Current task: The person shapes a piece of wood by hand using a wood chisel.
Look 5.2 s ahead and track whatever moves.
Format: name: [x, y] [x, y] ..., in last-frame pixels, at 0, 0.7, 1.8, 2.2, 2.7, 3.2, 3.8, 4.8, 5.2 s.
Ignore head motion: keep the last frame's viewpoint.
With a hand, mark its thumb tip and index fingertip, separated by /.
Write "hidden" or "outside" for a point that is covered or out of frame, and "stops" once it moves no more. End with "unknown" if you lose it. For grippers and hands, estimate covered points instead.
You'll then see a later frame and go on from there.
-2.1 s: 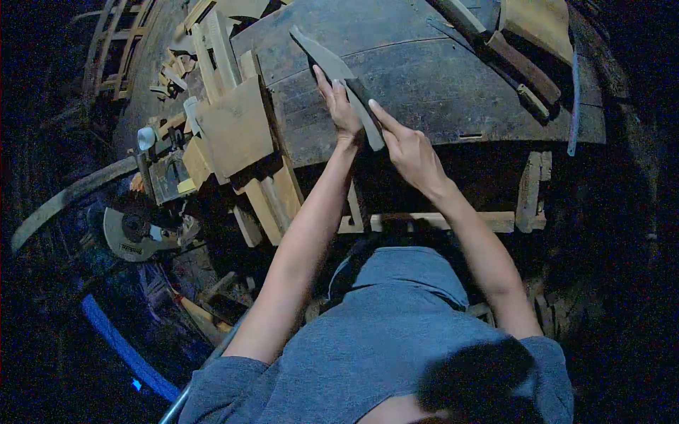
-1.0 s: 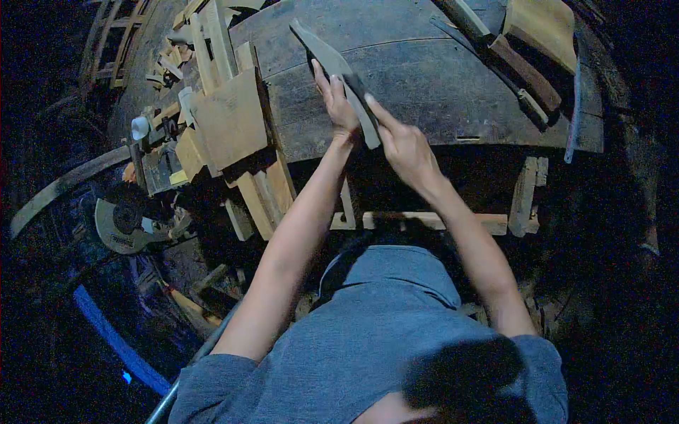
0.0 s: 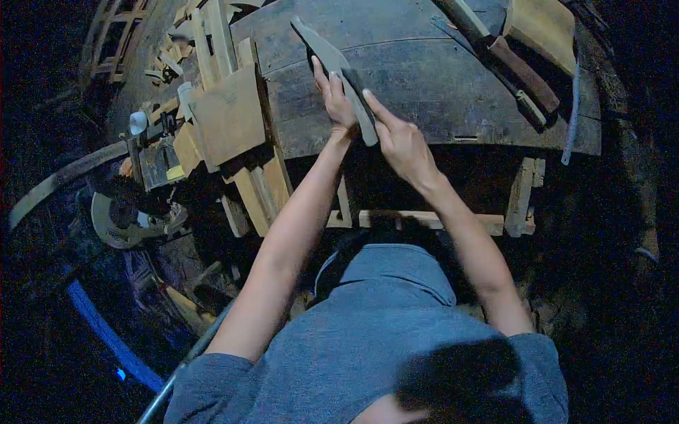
wood chisel with brown handle: [377, 109] [376, 109] [363, 86] [356, 77] [360, 78] [363, 77] [338, 52] [384, 128] [390, 140]
right hand: [381, 125]/[372, 93] [384, 129]/[373, 96] [368, 100]/[359, 74] [364, 93]/[352, 64] [366, 90]/[352, 63] [367, 93]/[354, 65] [346, 58]/[333, 39] [390, 147]/[379, 113] [394, 157]/[386, 122]

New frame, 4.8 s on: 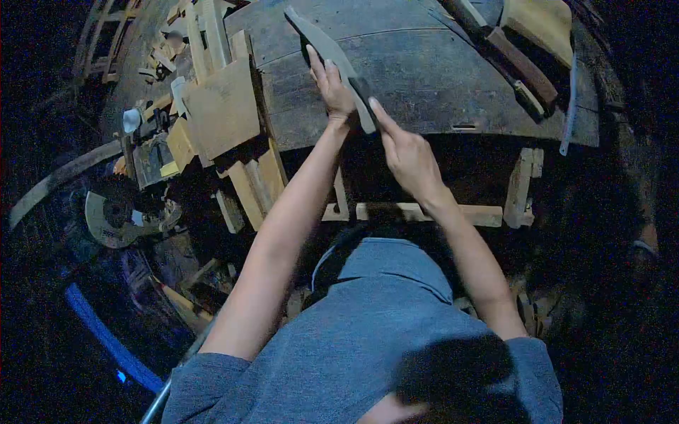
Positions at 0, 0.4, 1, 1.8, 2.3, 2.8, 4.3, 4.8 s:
pale curved wooden block: [337, 61] [335, 60] [335, 59] [334, 59] [334, 61] [333, 59] [326, 54] [323, 55]
wood chisel with brown handle: [382, 117] [387, 129] [383, 122] [394, 155] [395, 158] [379, 113] [352, 65] [341, 45]
right hand: [388, 136]/[377, 101] [393, 146]/[384, 110] [389, 144]/[380, 106] [398, 180]/[390, 139] [398, 180]/[390, 142] [383, 135]/[372, 99] [357, 82]/[343, 50] [347, 58]/[330, 32]

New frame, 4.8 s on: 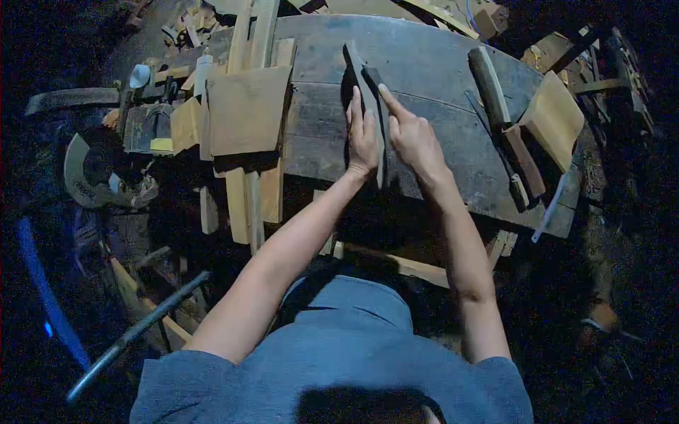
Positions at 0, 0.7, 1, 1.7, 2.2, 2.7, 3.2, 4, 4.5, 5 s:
wood chisel with brown handle: [390, 102] [372, 80] [369, 78] [401, 147] [397, 122] [395, 120] [398, 119] [391, 96] [387, 86] [390, 100]
left hand: [369, 111]/[355, 86] [367, 110]/[353, 87] [387, 114]/[351, 85] [373, 106]/[355, 84] stops
right hand: [391, 116]/[385, 85] [375, 95]/[370, 67] [372, 91]/[366, 64] [401, 165]/[398, 131] [397, 137]/[395, 106] [397, 138]/[393, 105] [399, 134]/[393, 105] [395, 107]/[386, 83] [389, 96]/[381, 71] [387, 114]/[382, 83]

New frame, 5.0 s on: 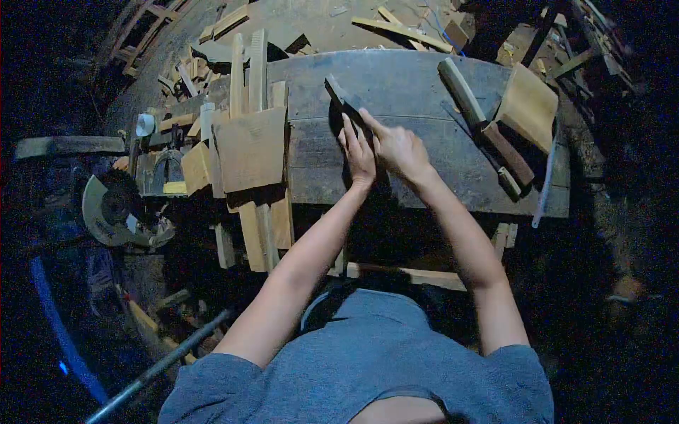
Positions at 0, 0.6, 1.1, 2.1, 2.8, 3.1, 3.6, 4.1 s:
pale curved wooden block: [355, 123] [371, 141] [370, 227] [367, 191] [349, 194] [340, 182] [330, 181] [334, 178]
wood chisel with brown handle: [372, 123] [438, 216] [441, 232] [416, 235] [394, 252] [408, 251] [376, 280] [372, 276]
left hand: [362, 128]/[344, 110] [362, 151]/[350, 122] [357, 223]/[379, 209] [362, 190]/[378, 173] [345, 209]/[377, 208] [344, 200]/[336, 191] [329, 197]/[322, 185] [329, 193]/[334, 183]
right hand: [372, 135]/[364, 109] [430, 223]/[440, 200] [418, 235]/[430, 212] [402, 220]/[417, 218] [377, 232]/[390, 229] [404, 248]/[416, 223] [379, 285]/[370, 255] [377, 285]/[371, 251]

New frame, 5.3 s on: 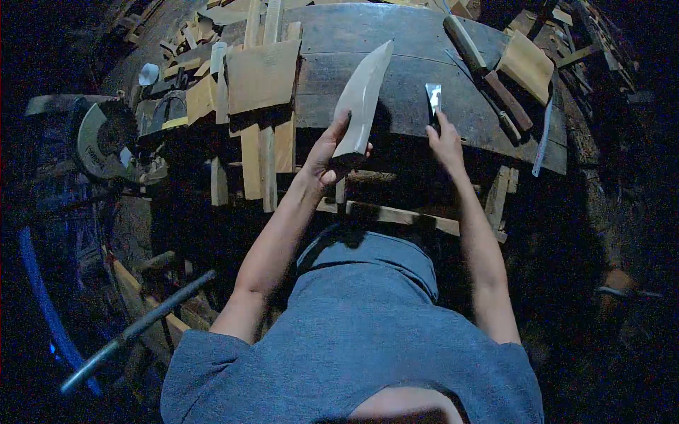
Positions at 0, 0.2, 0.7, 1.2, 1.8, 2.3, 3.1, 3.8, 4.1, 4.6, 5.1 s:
pale curved wooden block: [361, 101] [359, 96] [369, 98] [380, 120] [376, 110] [361, 147] [368, 149] [362, 151] [364, 152] [360, 155] [359, 157]
wood chisel with brown handle: [436, 122] [435, 109] [441, 104] [441, 104] [441, 104] [442, 103] [410, 140] [396, 135] [402, 134] [414, 140] [422, 117]
left hand: [343, 111]/[364, 123] [350, 114]/[362, 116] [368, 118]/[361, 105] [361, 136]/[370, 136] [386, 135]/[384, 124] [369, 133]/[380, 143] [382, 127]/[374, 115] [368, 114]/[389, 136] [369, 118]/[389, 141] [362, 118]/[388, 141] [358, 127]/[385, 148]
right hand: [426, 126]/[437, 105] [429, 113]/[438, 95] [387, 133]/[387, 143] [408, 140]/[409, 122] [385, 175]/[399, 143] [429, 125]/[451, 104] [412, 157]/[413, 132] [395, 150]/[398, 127] [401, 147]/[403, 123] [414, 155]/[417, 129] [421, 131]/[426, 110]

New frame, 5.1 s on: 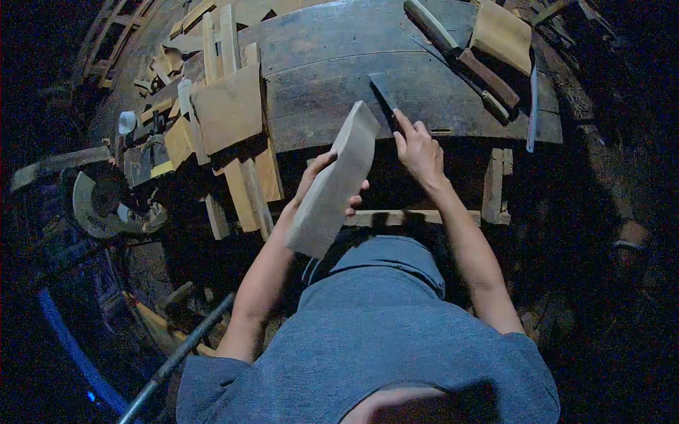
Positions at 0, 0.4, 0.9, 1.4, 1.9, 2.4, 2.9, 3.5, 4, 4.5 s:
pale curved wooden block: [336, 180] [336, 190] [302, 159] [312, 139] [321, 150] [334, 144] [332, 139] [326, 131] stops
wood chisel with brown handle: [397, 120] [392, 109] [392, 109] [392, 109] [392, 109] [392, 109] [392, 108] [387, 201] [375, 190] [369, 206]
left hand: [328, 151]/[361, 165] [321, 163]/[368, 185] [302, 177]/[306, 160] [279, 116]/[306, 103] [290, 117]/[328, 112] [318, 126]/[341, 127] [324, 128]/[333, 130] [318, 118]/[312, 106] [316, 120]/[313, 106] [311, 122]/[310, 107]
right hand: [399, 135]/[400, 111] [396, 107]/[385, 110] [406, 119]/[388, 126] [389, 161]/[370, 158] [363, 172]/[356, 176] [363, 147]/[355, 160] [389, 123]/[396, 97] [395, 221]/[390, 187] [381, 201]/[378, 173] [380, 220]/[372, 184]

